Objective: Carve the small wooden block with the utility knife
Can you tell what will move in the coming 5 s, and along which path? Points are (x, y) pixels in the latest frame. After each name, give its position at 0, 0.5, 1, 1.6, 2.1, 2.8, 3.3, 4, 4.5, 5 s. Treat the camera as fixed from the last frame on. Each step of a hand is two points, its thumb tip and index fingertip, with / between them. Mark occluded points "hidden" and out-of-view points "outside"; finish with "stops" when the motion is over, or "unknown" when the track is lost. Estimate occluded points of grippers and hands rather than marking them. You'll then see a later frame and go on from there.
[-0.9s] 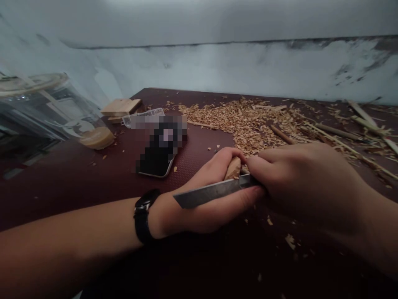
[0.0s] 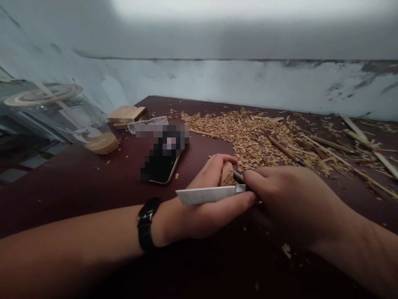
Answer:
small round wooden block: (227, 174) (228, 174) (226, 173) (232, 184) (229, 179) (227, 178) (225, 176) (221, 167) (232, 182) (221, 174)
utility knife: (239, 189) (243, 186) (242, 187) (247, 202) (246, 194) (245, 194) (246, 189) (248, 184) (243, 197) (243, 190)
left hand: (259, 196)/(240, 167) (258, 193)/(235, 168) (256, 194)/(236, 168) (265, 214)/(241, 174) (252, 209)/(234, 175) (257, 207)/(233, 177) (251, 200)/(233, 174) (261, 196)/(230, 166) (265, 214)/(245, 178) (261, 209)/(231, 173)
right hand: (253, 195)/(257, 198) (265, 190)/(266, 194) (260, 193)/(267, 198) (269, 200)/(267, 209) (269, 194)/(269, 204) (260, 200)/(264, 205) (267, 199)/(267, 202) (282, 193)/(269, 205) (266, 200)/(264, 208) (275, 196)/(266, 210)

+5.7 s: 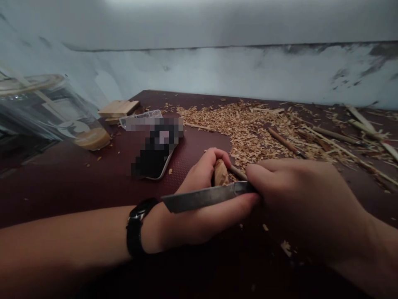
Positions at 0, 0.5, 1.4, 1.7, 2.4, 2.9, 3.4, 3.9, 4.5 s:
small round wooden block: (221, 174) (216, 165) (210, 169) (221, 170) (221, 173) (221, 185) (229, 173) (223, 177) (218, 183)
utility knife: (239, 188) (235, 184) (239, 167) (240, 168) (246, 154) (256, 138) (234, 186) (235, 189) (239, 175)
left hand: (257, 206)/(232, 169) (258, 202)/(229, 163) (244, 168)/(219, 151) (245, 190)/(238, 155) (245, 203)/(253, 164) (228, 203)/(250, 161) (268, 209)/(250, 164) (268, 205)/(245, 172) (259, 183)/(236, 168)
right hand: (267, 187)/(265, 198) (244, 194)/(241, 199) (231, 175)/(246, 184) (232, 182)/(231, 181) (240, 175)/(237, 187) (240, 171)/(246, 187) (256, 192)/(244, 191) (259, 187)/(252, 195) (263, 184)/(257, 193)

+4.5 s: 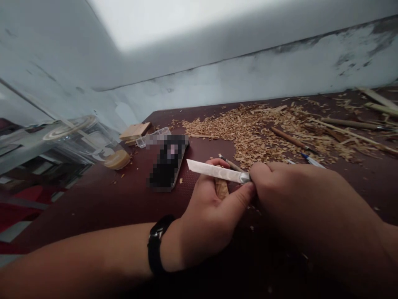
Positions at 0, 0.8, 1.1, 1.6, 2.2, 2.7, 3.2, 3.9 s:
small round wooden block: (221, 187) (222, 176) (220, 186) (230, 181) (219, 175) (220, 175) (216, 174) (215, 176)
utility knife: (244, 178) (241, 187) (246, 177) (248, 191) (250, 187) (244, 182) (244, 182) (247, 182)
left hand: (258, 182)/(237, 171) (257, 194)/(234, 173) (258, 189)/(229, 172) (263, 196)/(239, 178) (258, 201)/(228, 173) (257, 194)/(231, 177) (259, 194)/(227, 175) (252, 194)/(226, 178)
right hand: (269, 185)/(264, 193) (266, 187)/(265, 198) (274, 182)/(271, 198) (263, 190)/(271, 199) (276, 191)/(274, 205) (253, 187)/(267, 192) (246, 191)/(265, 193) (278, 184)/(273, 198)

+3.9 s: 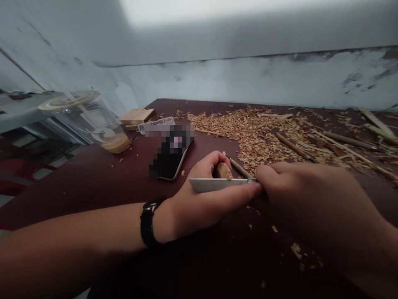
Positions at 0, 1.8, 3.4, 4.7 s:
small round wooden block: (223, 172) (233, 174) (216, 166) (221, 170)
utility knife: (251, 182) (242, 186) (232, 165) (242, 163)
left hand: (259, 193)/(233, 175) (267, 201)/(259, 175) (259, 176)/(246, 167) (256, 197)/(241, 152)
right hand: (281, 187)/(276, 200) (252, 195)/(251, 195) (252, 175)/(246, 180) (235, 172)/(247, 177)

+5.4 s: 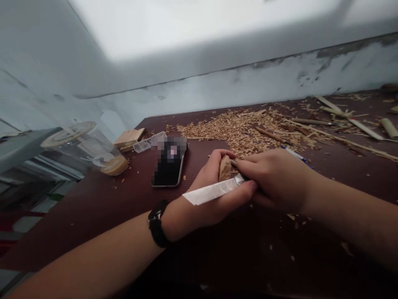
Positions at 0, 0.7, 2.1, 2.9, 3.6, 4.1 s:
utility knife: (238, 179) (237, 177) (237, 178) (236, 179) (239, 167) (236, 174)
left hand: (258, 185)/(237, 160) (255, 176)/(231, 161) (258, 181)/(240, 163) (255, 184)/(236, 161) (253, 171)/(230, 165) (252, 177)/(235, 164)
right hand: (245, 186)/(243, 182) (250, 175)/(253, 180) (250, 175)/(251, 180) (250, 181)/(252, 185) (247, 175)/(257, 180) (247, 178)/(253, 181)

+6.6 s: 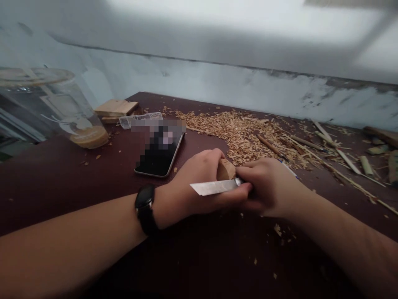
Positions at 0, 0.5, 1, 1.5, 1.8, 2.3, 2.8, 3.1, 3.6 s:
small round wooden block: (226, 170) (225, 163) (220, 159) (221, 158) (223, 165) (222, 162) (228, 173) (229, 174) (226, 158)
utility knife: (238, 182) (243, 175) (241, 171) (238, 170) (234, 176) (238, 174) (244, 188) (243, 187) (238, 170)
left hand: (252, 190)/(223, 174) (246, 185)/(228, 163) (251, 179)/(227, 163) (248, 177)/(226, 164) (252, 179)/(232, 162) (254, 176)/(230, 162) (250, 193)/(231, 156) (250, 195)/(240, 162) (254, 171)/(237, 156)
right hand: (237, 198)/(250, 192) (239, 187)/(256, 186) (239, 186)/(257, 184) (235, 185)/(248, 183) (247, 184)/(249, 185) (244, 181)/(255, 180) (257, 186)/(259, 195) (258, 183)/(258, 192) (256, 173)/(258, 181)

